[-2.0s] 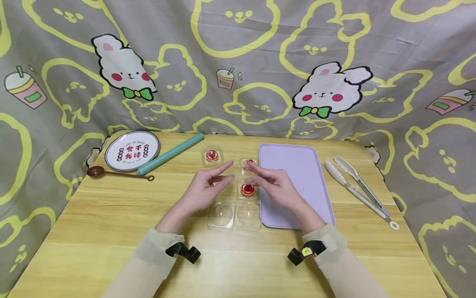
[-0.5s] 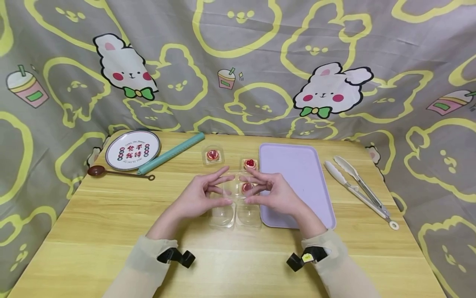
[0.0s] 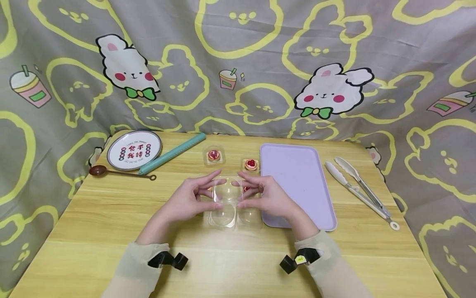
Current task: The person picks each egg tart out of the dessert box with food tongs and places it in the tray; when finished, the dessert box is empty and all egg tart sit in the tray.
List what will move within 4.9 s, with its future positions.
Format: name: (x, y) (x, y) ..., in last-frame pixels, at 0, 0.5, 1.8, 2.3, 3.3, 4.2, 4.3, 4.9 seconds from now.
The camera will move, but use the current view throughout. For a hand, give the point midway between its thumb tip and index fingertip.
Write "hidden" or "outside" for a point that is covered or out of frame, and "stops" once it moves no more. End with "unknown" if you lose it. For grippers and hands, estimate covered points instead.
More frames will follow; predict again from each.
clear plastic dome lid: (227, 192) (212, 195) (195, 210) stops
left hand: (222, 188) (205, 194) (186, 210) (183, 207) (191, 167) (207, 156) stops
right hand: (237, 190) (221, 195) (202, 212) (207, 212) (226, 168) (221, 154) stops

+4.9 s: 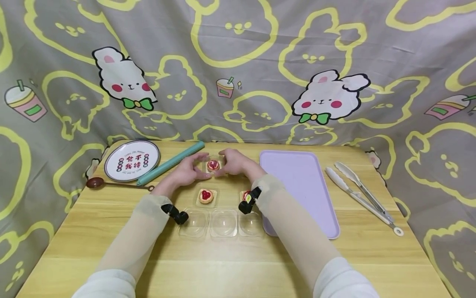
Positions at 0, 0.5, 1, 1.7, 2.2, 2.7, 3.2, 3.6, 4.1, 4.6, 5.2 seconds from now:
clear plastic dome lid: (213, 165) (214, 166) (215, 166) (213, 165) (213, 165) (218, 163) (224, 163) (228, 167) (235, 175) (238, 177) (238, 180)
left hand: (209, 165) (209, 169) (210, 170) (209, 169) (209, 169) (208, 166) (198, 158) (217, 161) (230, 172) (232, 174) (230, 178)
right hand: (216, 163) (217, 168) (217, 169) (215, 168) (217, 167) (223, 163) (228, 163) (233, 166) (244, 173) (248, 174) (248, 175)

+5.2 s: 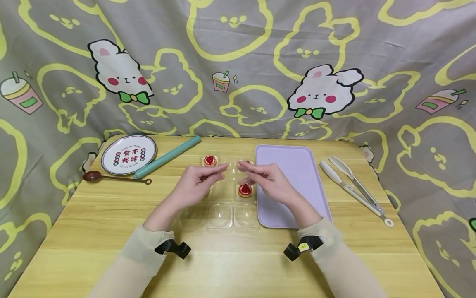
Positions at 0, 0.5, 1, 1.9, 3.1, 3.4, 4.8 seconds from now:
clear plastic dome lid: (233, 173) (233, 176) (232, 180) (216, 185) (160, 205) (156, 212) (162, 216)
left hand: (225, 171) (228, 171) (226, 174) (211, 183) (152, 204) (145, 212) (148, 209)
right hand: (243, 168) (241, 171) (241, 174) (225, 183) (168, 201) (163, 209) (173, 206)

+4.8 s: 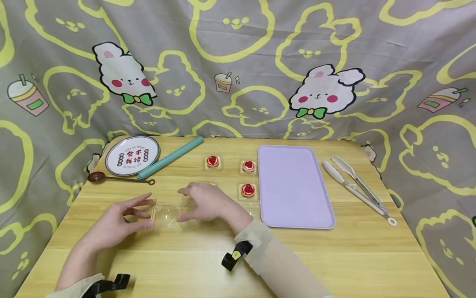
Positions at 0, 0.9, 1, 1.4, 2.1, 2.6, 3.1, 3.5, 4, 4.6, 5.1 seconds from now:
white and steel food tongs: (359, 189) (359, 189) (359, 189) (359, 189) (359, 189) (359, 189) (360, 187) (360, 187) (360, 187) (361, 184) (360, 178)
left hand: (152, 209) (187, 185) (194, 185) (217, 183) (237, 186) (244, 185) stops
right hand: (176, 206) (234, 170) (243, 170) (280, 170) (335, 174) (356, 178) (359, 186) (358, 187) (358, 187) (360, 184) (357, 180)

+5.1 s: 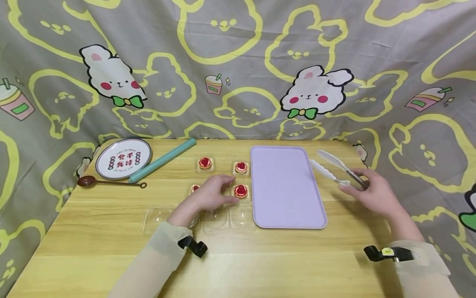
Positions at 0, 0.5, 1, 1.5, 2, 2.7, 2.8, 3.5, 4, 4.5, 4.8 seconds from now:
white and steel food tongs: (350, 177) (334, 176) (312, 177) (289, 181) (276, 185) (271, 184) (270, 184) (280, 180) (298, 172) (307, 170) (306, 169)
egg tart with red topping: (241, 191) (241, 191) (241, 191) (241, 191) (241, 191) (240, 191) (240, 191) (245, 186) (261, 175) (272, 170) (272, 168)
right hand: (348, 180) (330, 179) (308, 184) (285, 184) (274, 186) (270, 189) (269, 190) (277, 185) (295, 180) (304, 173) (302, 172)

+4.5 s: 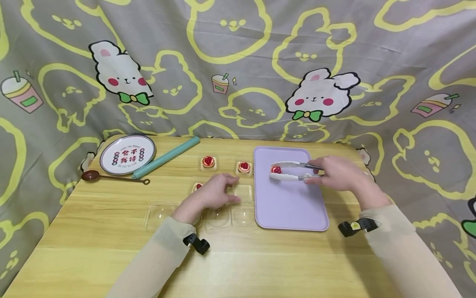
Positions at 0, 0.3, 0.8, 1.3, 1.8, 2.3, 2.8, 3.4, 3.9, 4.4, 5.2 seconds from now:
white and steel food tongs: (312, 171) (310, 171) (308, 170) (310, 168) (306, 165) (302, 164) (301, 163) (297, 163) (288, 160) (278, 161) (271, 160)
right hand: (308, 174) (306, 174) (304, 171) (306, 170) (304, 165) (300, 165) (298, 166) (293, 163) (284, 162) (276, 166) (272, 166)

